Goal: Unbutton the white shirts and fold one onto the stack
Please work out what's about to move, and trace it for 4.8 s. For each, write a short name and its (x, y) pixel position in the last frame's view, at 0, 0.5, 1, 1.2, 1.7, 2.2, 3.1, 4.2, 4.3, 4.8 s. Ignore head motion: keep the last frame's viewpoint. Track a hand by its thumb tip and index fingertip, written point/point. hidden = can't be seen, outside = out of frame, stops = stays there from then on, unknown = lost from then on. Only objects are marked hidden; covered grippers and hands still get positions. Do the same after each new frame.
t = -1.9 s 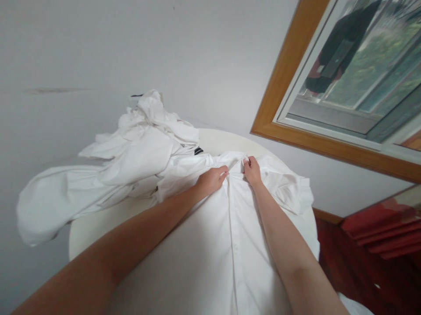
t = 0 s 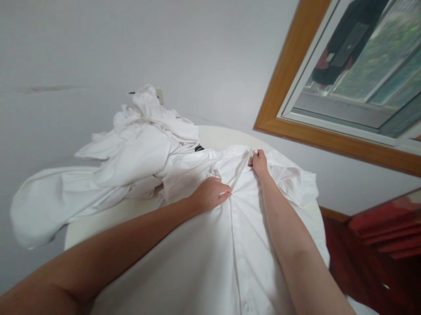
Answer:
white button-up shirt: (224, 227) (223, 225) (227, 216) (230, 208) (229, 213) (227, 213) (229, 214) (234, 209) (234, 208) (236, 212)
left hand: (231, 194)/(230, 195) (233, 202)/(228, 197) (232, 160)/(231, 159) (227, 151)/(230, 153) (229, 173)/(233, 167) (229, 169)/(233, 170) (230, 172)/(230, 172) (227, 167)/(226, 168) (224, 166)/(224, 167) (239, 184)/(238, 191)
right hand: (254, 152)/(254, 154) (247, 162)/(244, 148) (246, 175)/(241, 175) (252, 158)/(248, 158) (249, 160)/(246, 157) (252, 161)/(251, 158) (246, 163)/(245, 163) (256, 159)/(255, 157) (268, 160)/(266, 158) (267, 156)/(266, 155)

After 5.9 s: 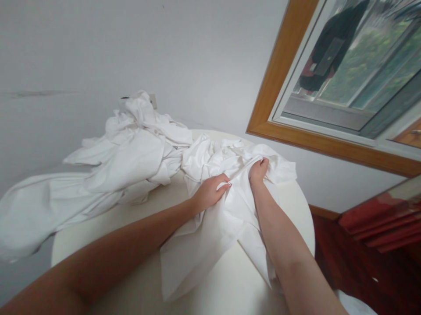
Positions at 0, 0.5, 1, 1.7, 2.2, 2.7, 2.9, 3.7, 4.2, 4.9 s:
left hand: (229, 185)/(230, 185) (229, 185)/(230, 186) (228, 187)/(228, 185) (228, 189)/(227, 189) (225, 190)/(226, 191) (225, 187)/(225, 190) (225, 187)/(225, 190) (225, 185)/(227, 188) (224, 189)/(225, 167) (217, 184)/(215, 165)
right hand: (261, 160)/(260, 159) (260, 160)/(259, 159) (245, 171)/(247, 156) (229, 191)/(225, 189) (229, 192)/(227, 191) (229, 191)/(225, 189) (228, 191)/(226, 190) (231, 191)/(228, 190) (248, 178)/(259, 163) (246, 183)/(242, 179)

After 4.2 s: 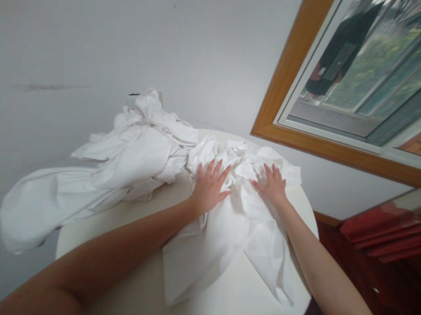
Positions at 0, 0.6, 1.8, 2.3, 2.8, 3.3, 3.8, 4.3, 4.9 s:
white button-up shirt: (236, 210) (233, 209) (209, 127) (177, 135) (154, 140) (135, 144) stops
left hand: (229, 190)/(231, 168) (222, 185)/(220, 166) (199, 69)/(178, 46) unknown
right hand: (252, 181)/(264, 166) (250, 186)/(246, 181) (252, 189)/(253, 178) (246, 186)/(240, 174) (243, 186)/(237, 176) (236, 189)/(242, 174) (231, 193)/(238, 179) stops

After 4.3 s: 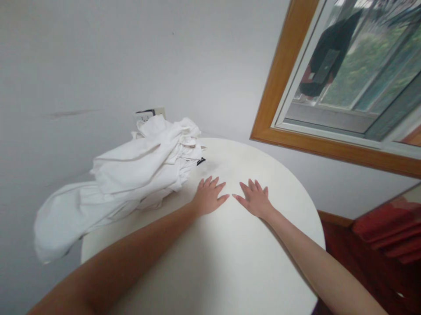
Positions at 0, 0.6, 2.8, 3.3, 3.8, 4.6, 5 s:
white button-up shirt: (148, 157) (148, 157) (244, 189) (237, 198) (238, 209) (229, 214) (234, 217)
left hand: (228, 196)/(226, 184) (228, 196)/(225, 184) (239, 172)/(234, 156) (218, 178)/(223, 178) (229, 185)/(229, 171) unknown

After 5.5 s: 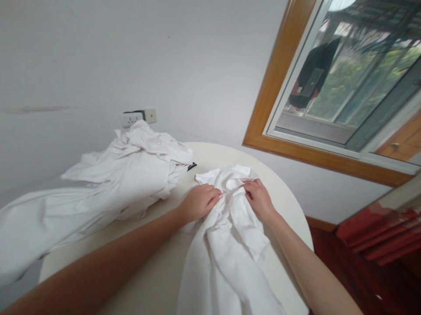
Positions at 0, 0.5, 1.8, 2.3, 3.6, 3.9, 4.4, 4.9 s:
white button-up shirt: (227, 236) (238, 240) (235, 236) (230, 250) (232, 241) (232, 241) (232, 239) (230, 237)
left hand: (220, 198)/(221, 196) (207, 187)/(198, 187) (197, 159)/(194, 153) (227, 212)/(232, 208) unknown
right hand: (247, 194)/(237, 192) (247, 194)/(236, 188) (248, 188)/(241, 186) (228, 208)/(227, 204) (253, 186)/(252, 187) (254, 188)/(258, 187) (261, 180)/(263, 181) (278, 175)/(277, 173)

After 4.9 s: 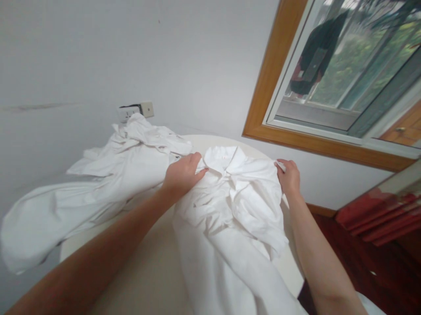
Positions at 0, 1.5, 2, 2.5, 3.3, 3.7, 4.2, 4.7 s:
white button-up shirt: (230, 223) (231, 227) (245, 213) (245, 225) (232, 227) (232, 229) (234, 226) (235, 225)
left hand: (206, 170)/(198, 162) (198, 169)/(194, 169) (199, 166)/(194, 164) (202, 173)/(200, 169) (203, 173)/(205, 170) (204, 173)/(207, 170) (208, 171)/(212, 174) (209, 166)/(214, 170)
right hand: (276, 164)/(276, 163) (259, 178)/(263, 184) (300, 148)/(307, 148) (239, 170)/(236, 168) (231, 175)/(229, 165) (216, 180)/(215, 171) (234, 164)/(233, 163) (248, 162)/(249, 162)

